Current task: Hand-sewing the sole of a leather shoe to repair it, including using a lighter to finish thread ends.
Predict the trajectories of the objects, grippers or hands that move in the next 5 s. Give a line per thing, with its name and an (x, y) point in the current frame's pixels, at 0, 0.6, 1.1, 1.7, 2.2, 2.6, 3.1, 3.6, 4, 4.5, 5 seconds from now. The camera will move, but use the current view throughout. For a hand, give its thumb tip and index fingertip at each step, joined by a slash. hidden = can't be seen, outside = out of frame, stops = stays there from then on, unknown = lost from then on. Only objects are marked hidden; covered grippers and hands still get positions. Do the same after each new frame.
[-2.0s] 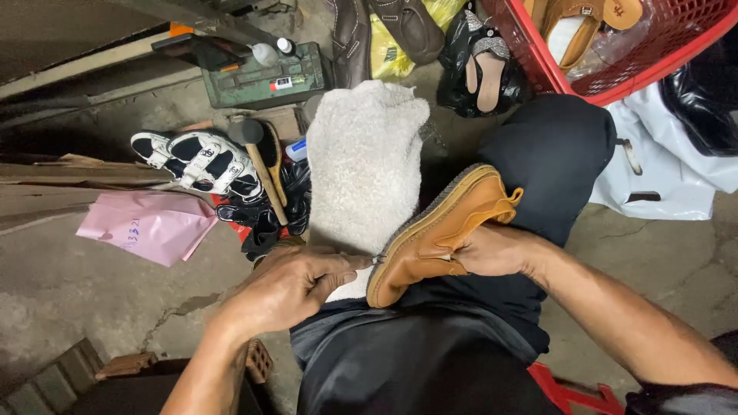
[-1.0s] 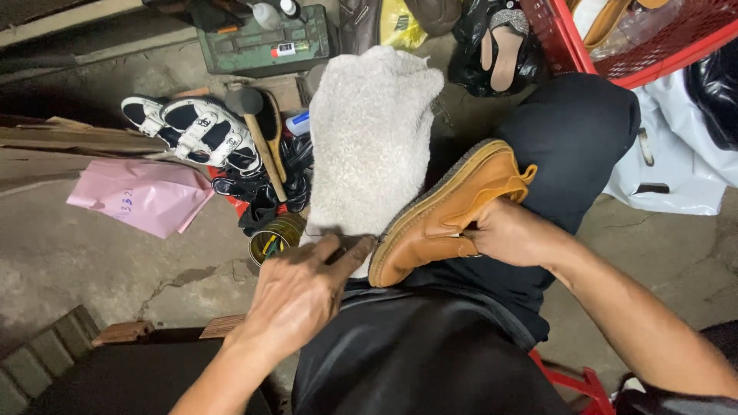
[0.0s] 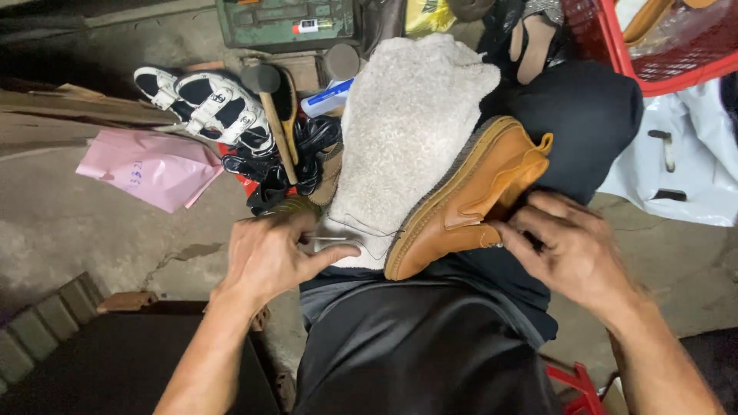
tan leather shoe: (464, 201) (481, 196) (491, 193) (474, 206) (474, 206) (474, 206) (486, 216) (497, 223) (476, 207) (472, 200) (476, 199)
sewing awl: (321, 239) (323, 253) (281, 265) (218, 283) (320, 283) (391, 283) (404, 295) (435, 288) (360, 266) (346, 263) (391, 270)
dark sewing thread: (360, 225) (374, 224) (366, 240) (354, 239) (364, 239) (391, 238) (368, 238) (366, 239) (406, 253) (406, 224) (400, 229)
left hand: (353, 254)/(309, 239) (353, 265)/(343, 257) (320, 281)/(333, 281) (225, 262)/(229, 266) (310, 369)/(319, 363) (372, 259)/(379, 243) (390, 270)/(392, 228) (391, 260)/(451, 228) (393, 270)/(387, 201) (362, 244)/(378, 221) (388, 248)/(378, 258)
right hand: (499, 224)/(513, 226) (415, 259)/(412, 227) (399, 261)/(413, 222) (519, 299)/(509, 284) (707, 146)/(701, 172) unknown

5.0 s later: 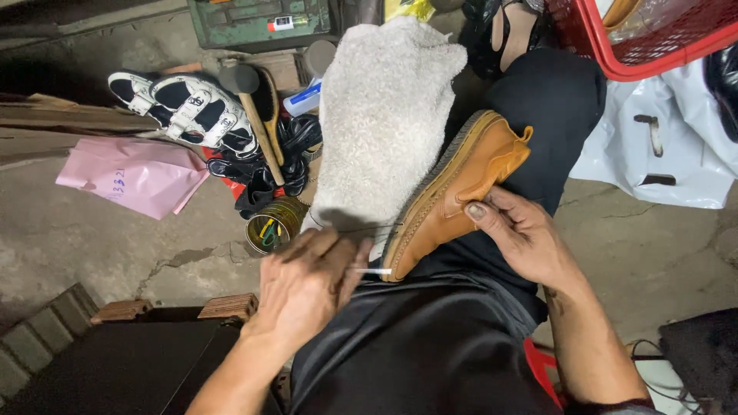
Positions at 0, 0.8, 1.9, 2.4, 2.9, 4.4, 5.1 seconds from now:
sewing awl: (367, 271) (127, 278) (369, 302) (378, 311) (371, 292) (362, 251) (359, 244)
dark sewing thread: (375, 228) (361, 239) (311, 248) (317, 245) (315, 242) (348, 221) (348, 221)
left hand: (362, 249)/(353, 259) (153, 272)/(153, 277) (353, 284)/(369, 270) (371, 268)/(384, 255) (365, 257)/(380, 248) (323, 284)/(353, 255) (319, 280)/(353, 250)
right hand: (475, 210)/(457, 191) (498, 241)/(502, 229) (505, 212)/(491, 205) (486, 202)/(478, 191) (497, 186)/(503, 181) (430, 240)/(407, 231) (428, 235)/(410, 232)

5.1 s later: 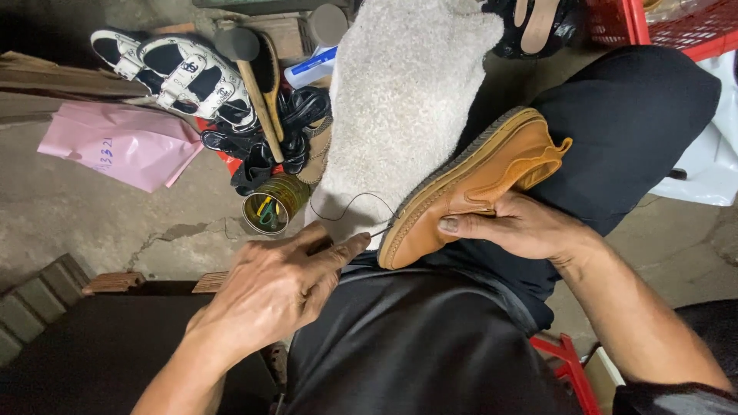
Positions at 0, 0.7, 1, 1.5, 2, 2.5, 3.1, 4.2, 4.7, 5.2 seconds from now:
tan leather shoe: (470, 187) (467, 185) (459, 190) (482, 211) (482, 211) (465, 215) (463, 209) (449, 206) (481, 194) (460, 187)
sewing awl: (371, 235) (365, 243) (365, 235) (365, 221) (367, 237) (368, 245) (378, 242) hidden hidden hidden
left hand: (328, 271)/(364, 240) (338, 259)/(388, 226) (354, 246)/(377, 238) (323, 235)/(359, 222) (336, 252)/(361, 241) (343, 260)/(361, 260) (337, 253)/(376, 251) (381, 235)/(367, 236) unknown
right hand: (445, 228)/(424, 223) (440, 221)/(417, 214) (429, 221)/(415, 212) (733, 192)/outside (628, 288)/(604, 288) (479, 222)/(452, 216) (460, 232)/(435, 211) (480, 216)/(454, 200) (454, 222)/(435, 209) (577, 184)/(589, 189)

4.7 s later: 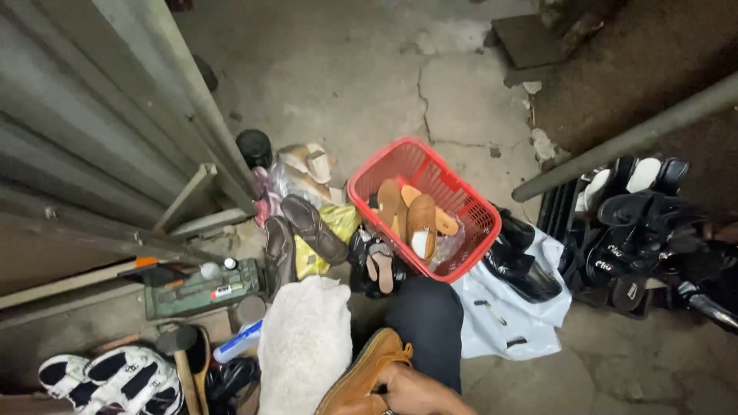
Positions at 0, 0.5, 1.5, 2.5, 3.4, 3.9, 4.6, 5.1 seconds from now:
tan leather shoe: (367, 378) (363, 388) (362, 410) (354, 385) (354, 385) (357, 387) (363, 388) (367, 388)
right hand: (354, 403)/(341, 400) (434, 359)/(445, 360) outside/(338, 389) (446, 346)/(447, 366) (446, 342)/(444, 333) (396, 391)/(387, 375) (398, 391)/(402, 385) (396, 388)/(399, 384)

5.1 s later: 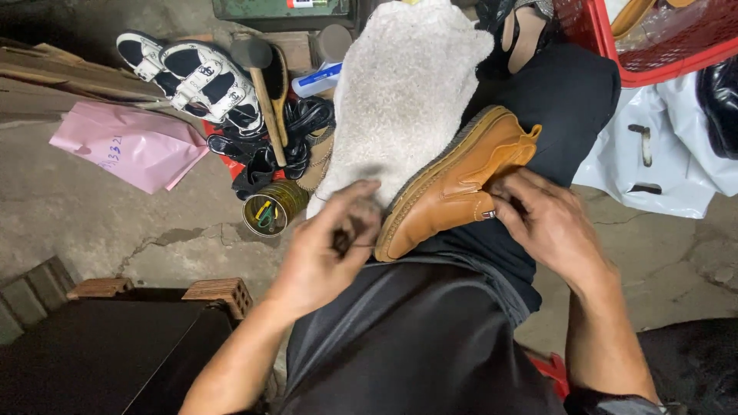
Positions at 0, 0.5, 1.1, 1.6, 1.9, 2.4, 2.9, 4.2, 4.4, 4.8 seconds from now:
tan leather shoe: (454, 184) (456, 187) (461, 189) (465, 191) (464, 190) (459, 190) (464, 191) (468, 182) (468, 178) (463, 182)
sewing awl: (346, 242) (358, 248) (371, 254) (365, 271) (360, 258) (369, 221) (294, 195) (419, 228) (415, 229) (403, 234)
dark sewing thread: (323, 198) (347, 220) (389, 222) (318, 233) (318, 230) (386, 216) (348, 212) (332, 169) stops
left hand: (362, 236)/(374, 192) (34, 238)/(34, 261) (337, 241)/(365, 219) (367, 238)/(377, 236) (362, 235)/(372, 231) (376, 219)/(383, 220) (295, 197)/(291, 219) (419, 208)/(420, 207) (410, 205)/(417, 208) (413, 213)/(412, 209)
right hand: (495, 200)/(499, 196) (551, 181)/(565, 201) (500, 202)/(493, 197) (492, 180)/(512, 192) (508, 175)/(520, 179) (470, 204)/(475, 180) (480, 207)/(487, 182) (459, 197)/(472, 170) (454, 194)/(468, 166) (453, 193)/(469, 167)

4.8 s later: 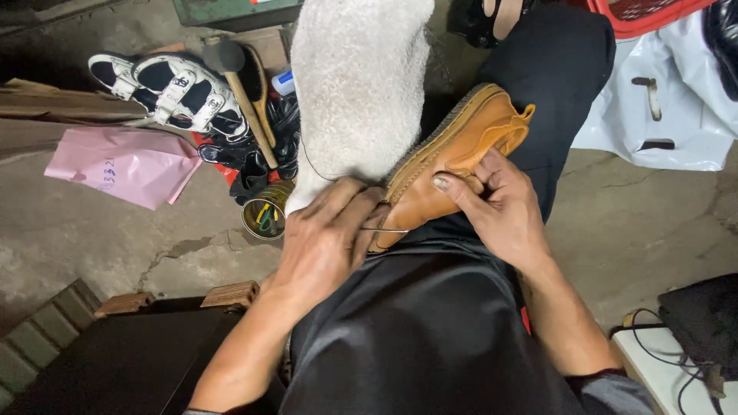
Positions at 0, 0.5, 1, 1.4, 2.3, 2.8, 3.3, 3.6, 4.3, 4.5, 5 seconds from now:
tan leather shoe: (450, 164) (445, 163) (458, 162) (470, 180) (548, 190) (690, 228) (693, 298) (656, 306) (643, 313) (636, 314) (635, 328)
sewing awl: (381, 229) (397, 222) (412, 215) (330, 132) (226, 29) (324, 66) (470, 123) (631, 185) (655, 214) (650, 218) hidden
dark sewing thread: (316, 168) (329, 179) (328, 165) (392, 103) stops
lighter with orange top: hidden hidden hidden outside (274, 29) (370, 128) (595, 206) (651, 221) (676, 246) (676, 247) (686, 274)
left hand: (387, 206)/(387, 203) (237, 160)/(241, 164) (395, 198)/(393, 187) (262, 49)/(249, 73) (256, 19)/(276, 39) (366, 112)/(391, 96) (621, 184)/(589, 221) (669, 197)/(627, 233) (702, 232)/(643, 264) (693, 235)/(642, 266) (687, 279)/(645, 289)
right hand: (433, 179)/(448, 149) (444, 183)/(460, 154) (436, 178)/(450, 145) (472, 188)/(509, 210) (526, 191)/(539, 192) (620, 219)/(616, 197) (608, 253)/(622, 251) (582, 267)/(608, 274) (596, 262)/(613, 278) (598, 268)/(606, 284) (600, 287)/(607, 295)

